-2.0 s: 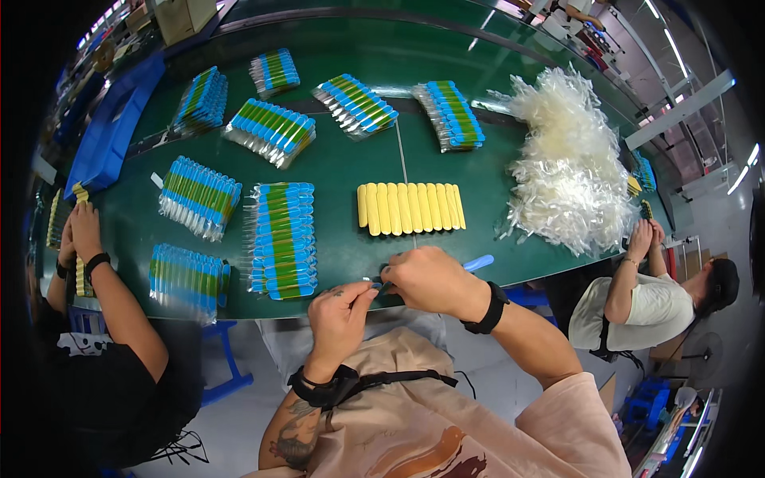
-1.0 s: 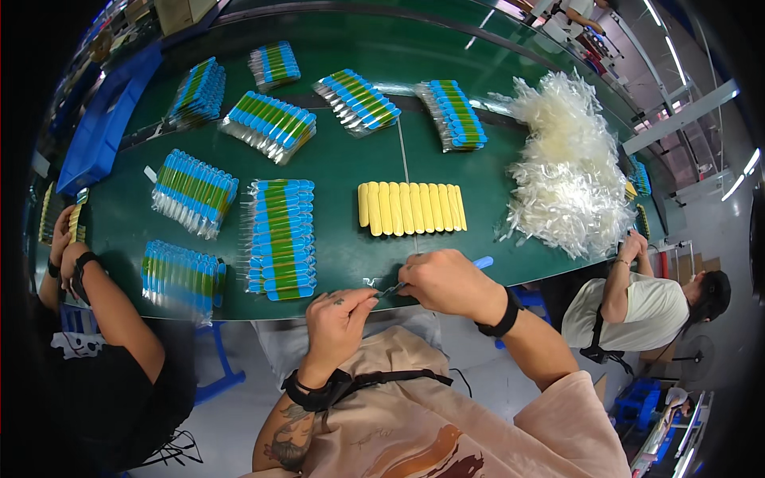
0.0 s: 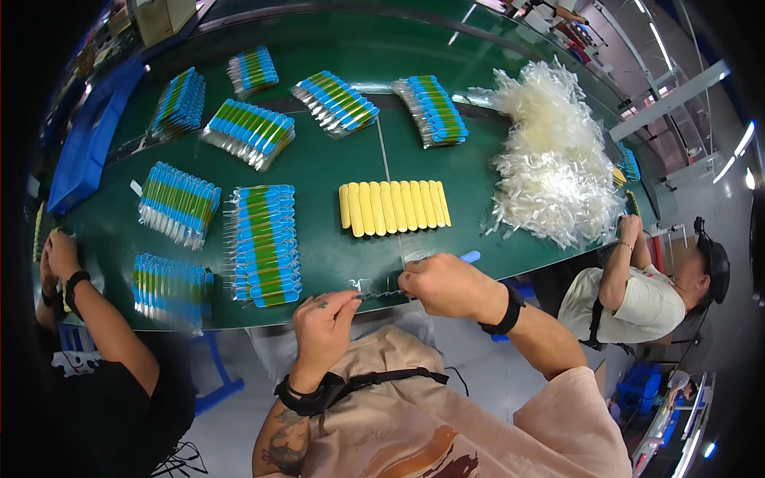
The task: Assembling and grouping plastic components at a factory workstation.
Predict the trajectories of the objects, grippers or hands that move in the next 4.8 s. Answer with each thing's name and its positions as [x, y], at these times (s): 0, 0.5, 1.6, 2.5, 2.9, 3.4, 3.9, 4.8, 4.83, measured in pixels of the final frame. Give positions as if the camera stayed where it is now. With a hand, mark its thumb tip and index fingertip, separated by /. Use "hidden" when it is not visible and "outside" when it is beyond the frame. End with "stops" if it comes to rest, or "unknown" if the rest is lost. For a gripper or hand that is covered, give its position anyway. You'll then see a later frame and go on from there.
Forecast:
strip of yellow-backed blue plastic pieces: [382, 294] [386, 291] [389, 292] [398, 285] [400, 290] [401, 290] [401, 287] [387, 290] [387, 291]
right hand: [420, 291]/[416, 287] [413, 289]/[413, 279] [424, 294]/[422, 284] [439, 281]/[440, 273] [446, 289]/[445, 281] [448, 286]/[446, 281] [444, 280]/[440, 273] [404, 290]/[409, 283] [405, 293]/[409, 284]

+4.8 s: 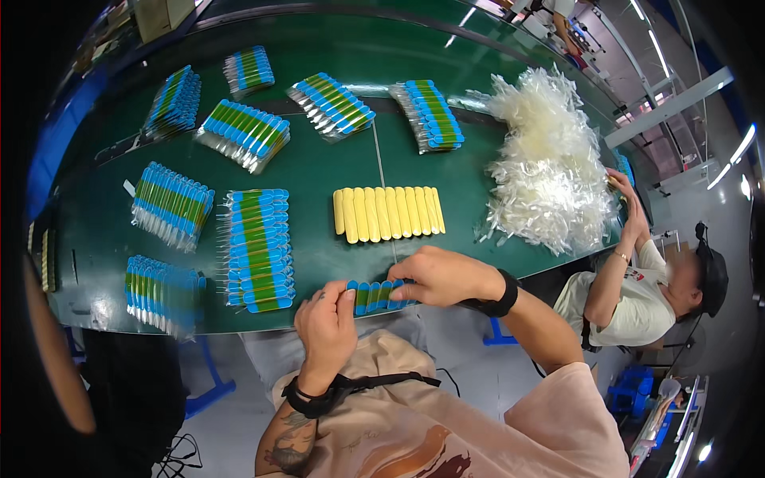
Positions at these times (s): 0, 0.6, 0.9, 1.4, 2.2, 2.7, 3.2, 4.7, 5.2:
strip of yellow-backed blue plastic pieces: [380, 296] [381, 290] [378, 293] [386, 297] [383, 375] [364, 371] [375, 377] [384, 377] [382, 379]
left hand: [349, 292]/[350, 289] [357, 303]/[352, 288] [361, 321]/[355, 288] [361, 322]/[361, 309] [328, 377]/[332, 372] [302, 367]/[304, 353] [318, 377]/[323, 360] [387, 379]/[386, 379] [392, 377]/[382, 384]
right hand: [398, 298]/[402, 290] [397, 291]/[413, 268] [404, 311]/[405, 271] [429, 302]/[422, 290] [422, 361]/[413, 351] [411, 353]/[396, 328] [413, 350]/[400, 333] [392, 368]/[385, 362] [389, 371]/[384, 366]

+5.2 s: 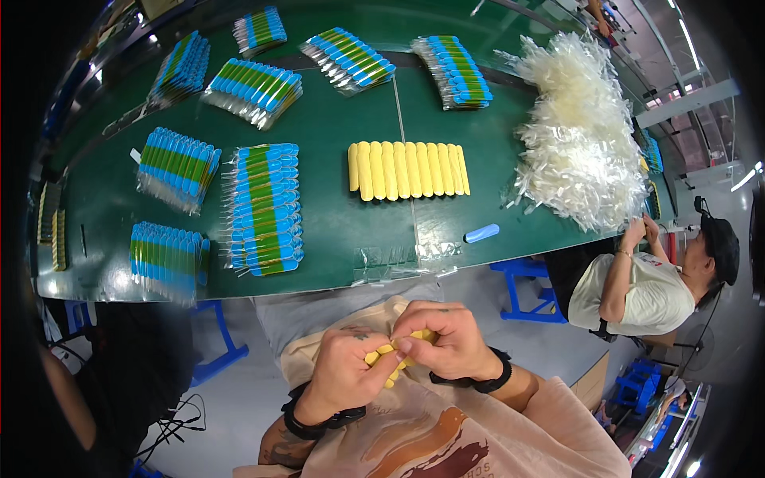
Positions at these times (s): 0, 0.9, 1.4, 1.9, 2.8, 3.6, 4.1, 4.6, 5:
strip of yellow-backed blue plastic pieces: [392, 354] [388, 364] [384, 369] [352, 345] [364, 354] [361, 357] [358, 358] [362, 360] [366, 360]
left hand: [403, 351]/[392, 359] [399, 362]/[402, 356] [390, 367]/[395, 368] [345, 347]/[353, 343] [357, 361]/[363, 332] [366, 353]/[359, 353] [365, 350]/[357, 352] [369, 355]/[362, 357] [375, 357]/[366, 360]
right hand: [400, 345]/[395, 339] [405, 348]/[402, 340] [410, 356]/[416, 351] [394, 359]/[391, 330] [421, 298]/[423, 259] [371, 345]/[360, 337] [365, 339]/[363, 340] [375, 343]/[373, 345] [381, 348]/[381, 347]

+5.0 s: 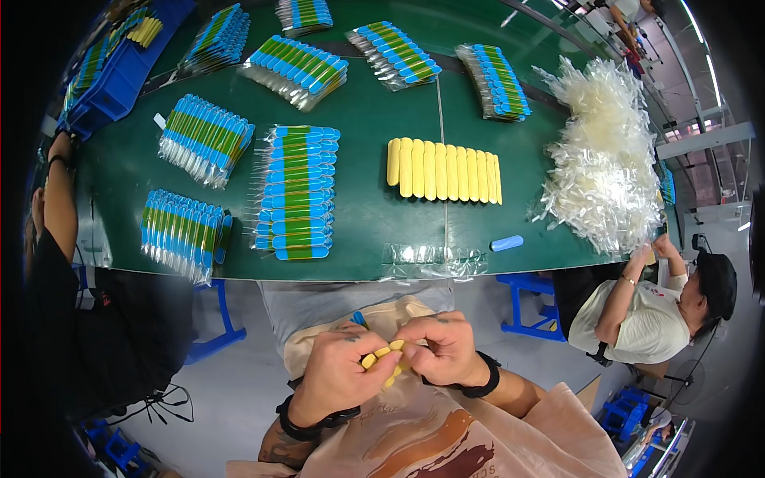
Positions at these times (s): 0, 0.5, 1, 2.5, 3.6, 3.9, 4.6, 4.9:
strip of yellow-backed blue plastic pieces: [385, 357] [388, 365] [390, 363] [409, 346] [458, 173] [460, 174] [448, 166] [448, 166]
clear plastic film: [434, 262] [434, 262] [434, 262] [434, 262] [434, 262] [434, 262] [416, 274] [456, 263]
left hand: [394, 354]/[385, 357] [400, 355]/[392, 352] [402, 360]/[396, 354] [399, 350]/[393, 326] [416, 178]/[407, 141] [416, 203]/[434, 125] [392, 269]/[392, 241] [374, 279]/[372, 253]
right hand: [401, 346]/[401, 345] [406, 348]/[399, 339] [411, 342]/[405, 337] [443, 335]/[441, 332] [501, 177]/[507, 160] [482, 216]/[489, 140] [412, 300]/[406, 250] [391, 281]/[391, 273]

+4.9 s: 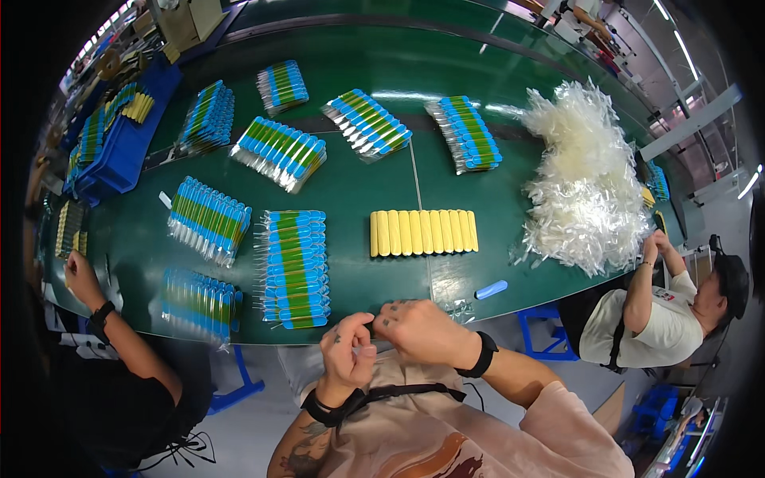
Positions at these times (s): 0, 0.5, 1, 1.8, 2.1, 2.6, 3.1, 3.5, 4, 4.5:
strip of yellow-backed blue plastic pieces: [294, 268] [294, 268] [294, 268] [294, 268] [294, 268] [294, 268] [291, 259] [309, 228] [376, 108] [378, 343]
clear plastic film: [445, 313] [425, 319] [443, 312] [586, 219] hidden hidden hidden hidden hidden hidden
left hand: [368, 338]/[366, 315] [377, 335]/[374, 328] [353, 343]/[362, 327] [380, 333]/[373, 336] [375, 332]/[370, 336] [357, 354]/[352, 353] [313, 346]/[302, 334] [346, 328]/[316, 298] [346, 325]/[316, 296] [355, 367]/[352, 360]
right hand: [387, 336]/[386, 329] [667, 253]/[651, 249] [388, 329]/[385, 319] [591, 213]/[594, 213] [551, 225]/[565, 218] [379, 344]/[379, 326] [325, 308]/[320, 303] [351, 219]/[346, 221] [422, 101]/[400, 103] [447, 314]/[432, 305]

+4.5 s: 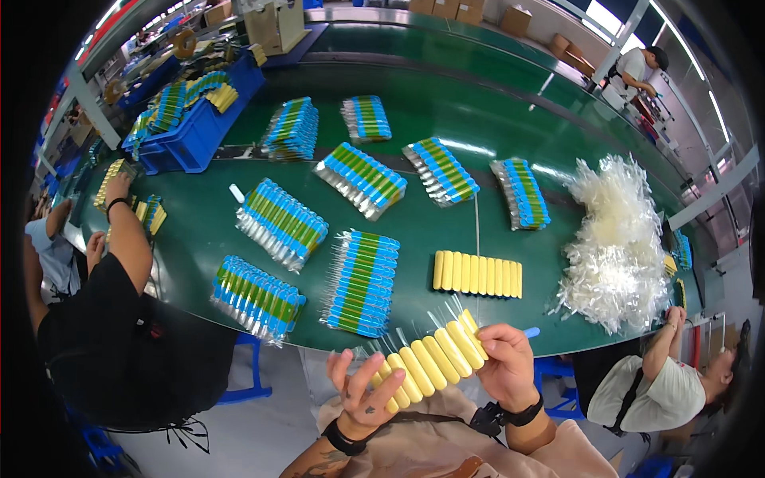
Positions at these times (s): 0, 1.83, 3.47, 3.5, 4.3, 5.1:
strip of yellow-backed blue plastic pieces: [430, 362] [452, 365] [465, 359] [467, 354] [427, 337] [433, 333]
small blue plastic tool: [530, 333] [468, 343] [532, 330] stops
left hand: [401, 382]/[404, 374] [421, 369]/[416, 360] [430, 365]/[439, 341] [432, 358]/[437, 337] [423, 337]/[418, 336] [423, 341]/[421, 339]
right hand: [495, 344]/[484, 335] [474, 348]/[481, 337] [509, 338]/[518, 323] [503, 338]/[511, 320] [436, 348]/[438, 343] [433, 347]/[443, 333]

